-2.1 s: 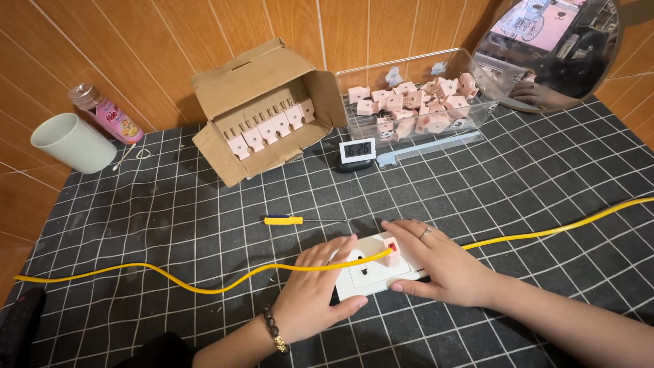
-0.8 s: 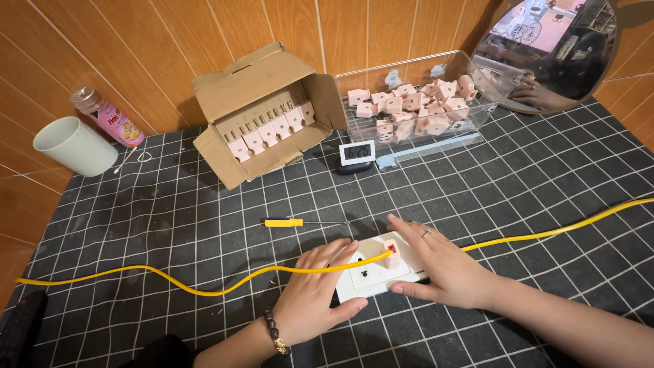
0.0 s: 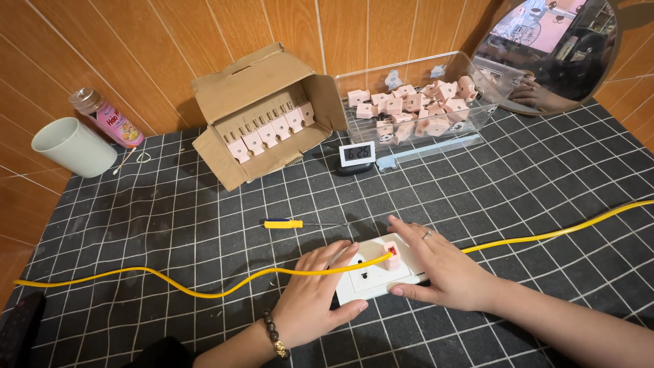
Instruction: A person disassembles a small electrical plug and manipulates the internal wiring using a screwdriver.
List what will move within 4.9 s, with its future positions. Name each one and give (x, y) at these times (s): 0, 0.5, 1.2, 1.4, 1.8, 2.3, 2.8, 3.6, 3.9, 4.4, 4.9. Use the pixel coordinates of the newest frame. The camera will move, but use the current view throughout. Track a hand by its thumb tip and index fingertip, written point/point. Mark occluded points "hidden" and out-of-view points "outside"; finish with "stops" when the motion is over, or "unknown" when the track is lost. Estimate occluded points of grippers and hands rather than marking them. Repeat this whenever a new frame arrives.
right hand: (393, 293)/(391, 220) (393, 293)/(391, 221) (393, 293)/(390, 222) (394, 292)/(390, 222) (393, 292)/(385, 231) (393, 291)/(384, 235) (393, 291)/(383, 236) (393, 292)/(388, 226) stops

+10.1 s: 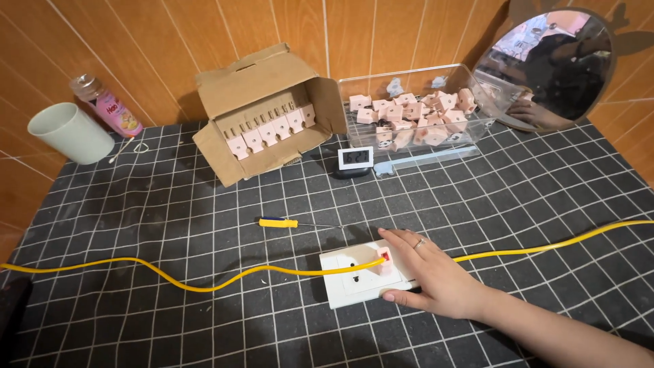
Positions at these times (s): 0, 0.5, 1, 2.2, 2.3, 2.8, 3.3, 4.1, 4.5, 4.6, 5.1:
white power strip: (369, 273) (369, 273) (369, 273) (512, 209) (518, 210) stops
pink plug housing: (382, 263) (382, 263) (382, 263) (370, 250) (377, 252) (401, 228) (392, 239) stops
long yellow cable: (200, 289) (200, 289) (200, 289) (188, 308) (192, 299) (202, 261) (205, 256) (205, 265) stops
yellow and blue screwdriver: (285, 223) (285, 223) (285, 223) (285, 223) (285, 223) (285, 223) (300, 230) (355, 304) (331, 307) (314, 279) (338, 250)
right hand: (386, 297)/(383, 232) (387, 296)/(383, 231) (387, 296)/(383, 229) (494, 233)/(516, 204) (453, 245)/(451, 220) (400, 236)/(385, 215) (390, 244)/(376, 219) (394, 237)/(377, 223) (398, 233)/(378, 219) stops

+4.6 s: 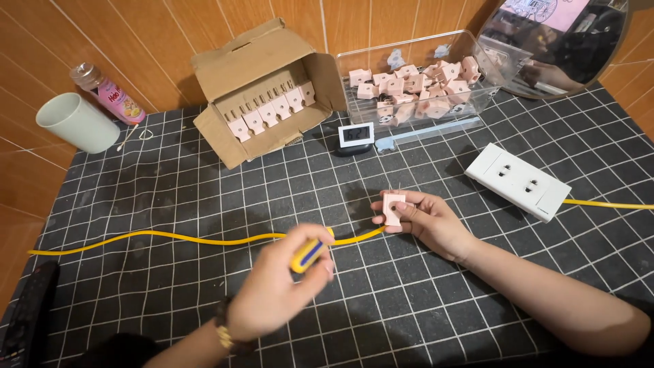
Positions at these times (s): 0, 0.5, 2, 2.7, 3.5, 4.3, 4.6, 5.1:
yellow and blue screwdriver: (314, 250) (336, 223) (341, 222) (336, 227) (334, 226) (334, 224) (336, 226) (330, 225)
left hand: (331, 264)/(334, 248) (340, 233)/(344, 211) (339, 236)/(345, 215) (337, 235)/(341, 220) (333, 233)/(340, 217) (329, 230)/(339, 215) (328, 224)/(343, 219) (329, 225)/(334, 212)
right hand: (397, 206)/(378, 194) (399, 203)/(378, 194) (400, 200)/(380, 194) (401, 199)/(377, 191) (395, 206)/(384, 187) (398, 207)/(390, 184) stops

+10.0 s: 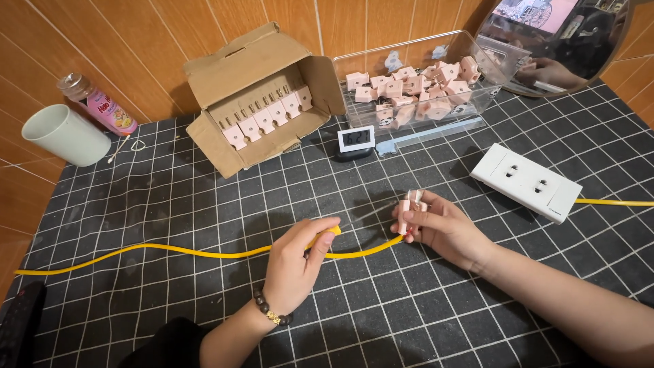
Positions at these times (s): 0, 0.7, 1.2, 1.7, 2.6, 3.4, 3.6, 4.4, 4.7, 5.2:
pink plug housing: (411, 216) (414, 226) (421, 186) (423, 189) (428, 196) stops
yellow and blue screwdriver: (333, 231) (360, 273) (355, 262) (361, 271) (344, 242) (343, 240) (344, 246) (337, 246) (343, 241) (352, 267)
left hand: (332, 236)/(338, 221) (357, 277)/(374, 256) (353, 270)/(369, 242) (352, 273)/(374, 252) (347, 248)/(348, 233) (336, 248)/(349, 232) (336, 248)/(349, 236) (329, 242)/(337, 232) (338, 242)/(341, 230) (352, 269)/(350, 258)
right hand: (405, 216)/(403, 202) (412, 207)/(389, 212) (417, 193)/(411, 180) (413, 206)/(397, 202) (418, 209)/(410, 199) (415, 216)/(410, 210) (412, 218)/(409, 209) (408, 223)/(403, 214) (407, 218)/(402, 209) (416, 199)/(414, 200)

